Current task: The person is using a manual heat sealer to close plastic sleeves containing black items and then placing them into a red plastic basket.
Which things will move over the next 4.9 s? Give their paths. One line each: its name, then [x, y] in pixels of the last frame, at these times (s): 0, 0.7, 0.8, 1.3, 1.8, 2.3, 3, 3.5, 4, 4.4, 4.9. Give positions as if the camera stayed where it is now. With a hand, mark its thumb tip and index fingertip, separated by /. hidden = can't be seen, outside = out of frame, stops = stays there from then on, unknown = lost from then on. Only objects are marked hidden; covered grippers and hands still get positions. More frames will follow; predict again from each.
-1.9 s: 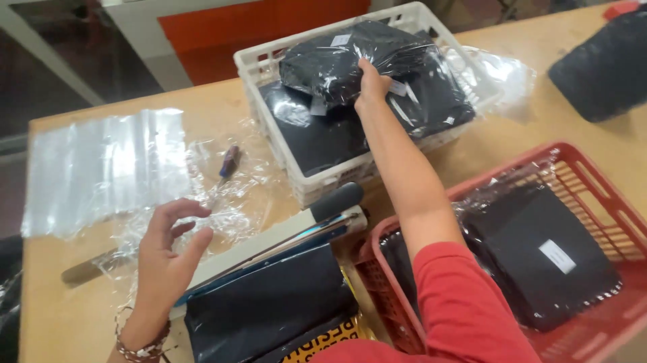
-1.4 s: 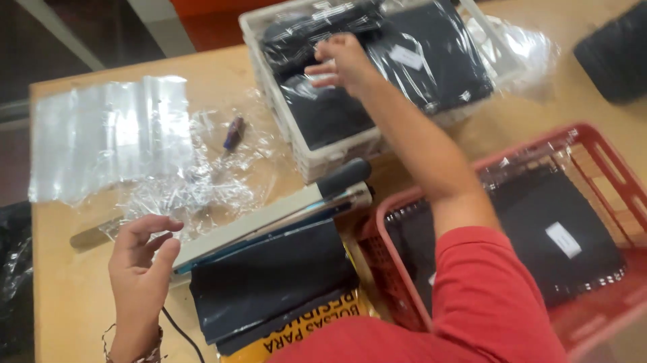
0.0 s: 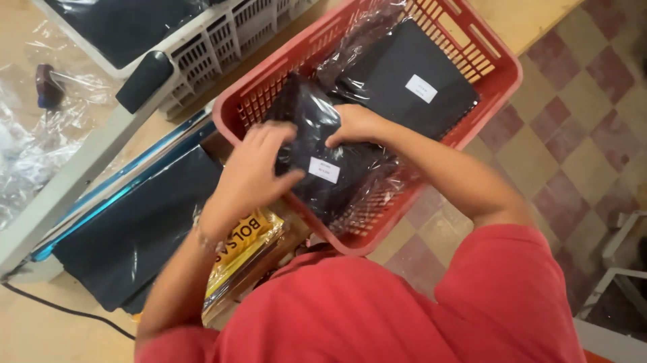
black pack in clear sleeve: [323, 156] [314, 125] [280, 102] [158, 277] [175, 270] [178, 267] [132, 293] [170, 267] [179, 266] stops
left hand: [303, 177]/[297, 134] [260, 127]/[206, 89] [153, 214]/[69, 189] [113, 311]/[92, 300] [68, 255]/[82, 251] [45, 263]/[51, 264] outside outside [11, 295]/[19, 294] [64, 273]/[63, 270] [62, 274]/[58, 275]

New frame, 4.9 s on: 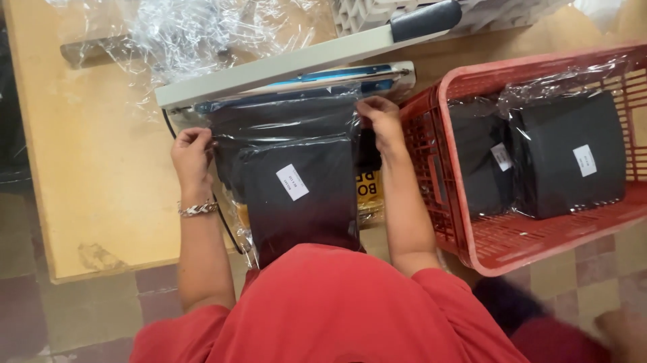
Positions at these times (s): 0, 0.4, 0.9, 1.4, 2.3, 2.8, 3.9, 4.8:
black pack in clear sleeve: [298, 185] [295, 183] [320, 165] [322, 163] [302, 155] stops
manual heat sealer with lever arm: [293, 69] [293, 69] [293, 69] [293, 69] [293, 69] [293, 69] [282, 83] [283, 82]
left hand: [210, 131]/[207, 130] [211, 138]/[209, 137] [232, 121]/[244, 115] [233, 118]/[220, 109] [227, 107]/[214, 113] [349, 168]/[348, 123] [256, 154]/[219, 139] [264, 138]/[248, 150]
right hand: [356, 102]/[359, 102] [362, 105]/[364, 105] [374, 81]/[373, 75] [379, 81]/[385, 77] [353, 65]/[355, 71] [334, 49]/[341, 58] [289, 67]/[315, 64] [289, 70]/[318, 68]

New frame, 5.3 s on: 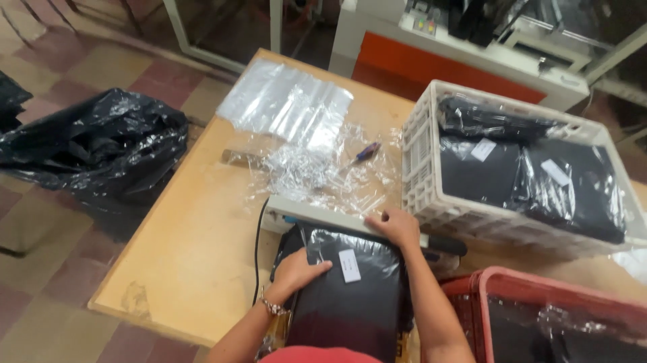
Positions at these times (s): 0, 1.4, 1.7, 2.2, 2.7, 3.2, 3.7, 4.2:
black pack in clear sleeve: [349, 285] [348, 289] [345, 287] [353, 301] [340, 306] [336, 303] [332, 296] [329, 294]
left hand: [335, 263]/[315, 257] [336, 251]/[322, 247] [334, 249]/[321, 246] [347, 262]/[331, 251] [324, 273]/[300, 259] [316, 265]/[298, 256] [314, 260]/[300, 252] [309, 257]/[295, 252]
right hand: [365, 219]/[384, 226] [364, 218]/[384, 224] [363, 217]/[383, 223] [363, 219]/[383, 226] [369, 211]/[386, 217] [387, 211]/[391, 209] [388, 203]/[391, 207] [387, 204]/[390, 209]

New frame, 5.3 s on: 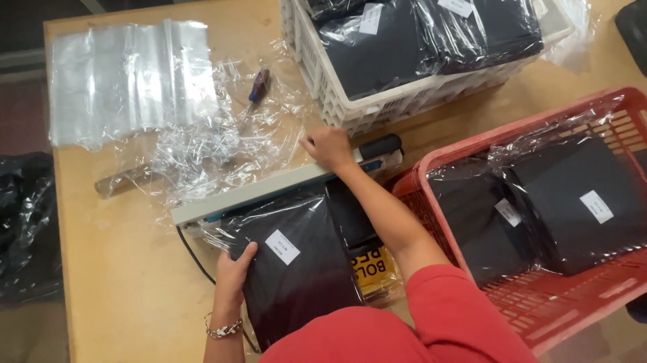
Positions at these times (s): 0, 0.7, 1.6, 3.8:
black pack in clear sleeve: [293, 264] [310, 270] [304, 307] hidden
manual heat sealer with lever arm: [286, 184] [285, 186] [289, 165] [289, 165]
left hand: [252, 242]/[247, 239] [279, 251]/[266, 243] [258, 318]/[241, 297] [245, 254]/[253, 235]
right hand: [298, 140]/[314, 152] [295, 136]/[309, 133] [381, 311]/[362, 248] [526, 158]/[526, 161]

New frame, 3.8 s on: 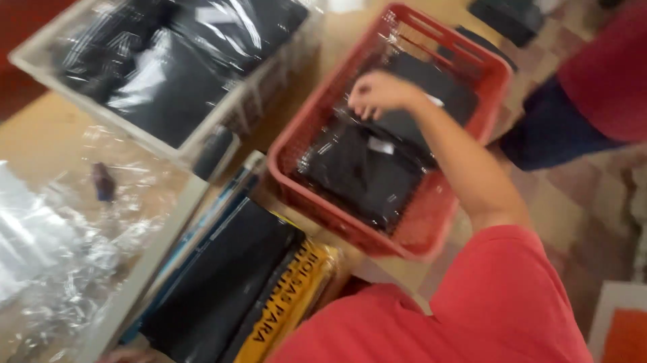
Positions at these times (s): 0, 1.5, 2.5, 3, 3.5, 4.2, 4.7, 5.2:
black pack in clear sleeve: [430, 101] [392, 97] [269, 326] [272, 310] [241, 333] [269, 308] [266, 309] [262, 320]
left hand: [159, 354]/[157, 331] [397, 99]/[368, 101] [236, 351]/[199, 360] [238, 341]/[200, 349] outside [108, 309]/[103, 326] [160, 316]/[159, 312] [120, 342]/[122, 340]
right hand: [350, 101]/[354, 103] [423, 85]/[422, 61] [278, 292]/[263, 264] [211, 222]/[217, 208] outside [241, 214]/[242, 211] [244, 205]/[244, 202] [236, 200]/[232, 201]

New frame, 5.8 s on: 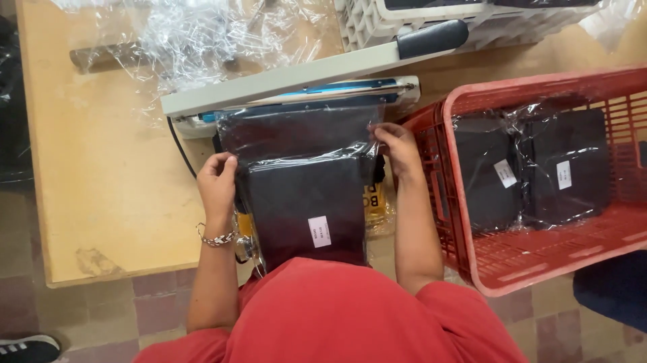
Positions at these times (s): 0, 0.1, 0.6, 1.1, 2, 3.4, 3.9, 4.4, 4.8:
black pack in clear sleeve: [306, 202] [306, 200] [307, 182] [307, 179] [302, 175] [303, 172] [302, 174] [301, 171] [301, 169]
manual heat sealer with lever arm: [301, 81] [301, 81] [301, 81] [301, 81] [301, 81] [293, 96] [294, 94] [292, 98] [291, 98]
left hand: [233, 158]/[234, 155] [231, 155]/[233, 152] [227, 119]/[233, 122] [232, 126]/[224, 106] [222, 119]/[207, 121] [220, 123]/[208, 124] [223, 118]/[205, 122] [267, 144]/[245, 156] [277, 139]/[248, 143]
right hand: [374, 130]/[372, 127] [374, 127]/[374, 124] [373, 89]/[379, 90] [373, 91]/[361, 88] [368, 82]/[370, 88] [311, 62]/[322, 75] [294, 70]/[322, 78] [291, 78]/[322, 78] [292, 80]/[322, 79]

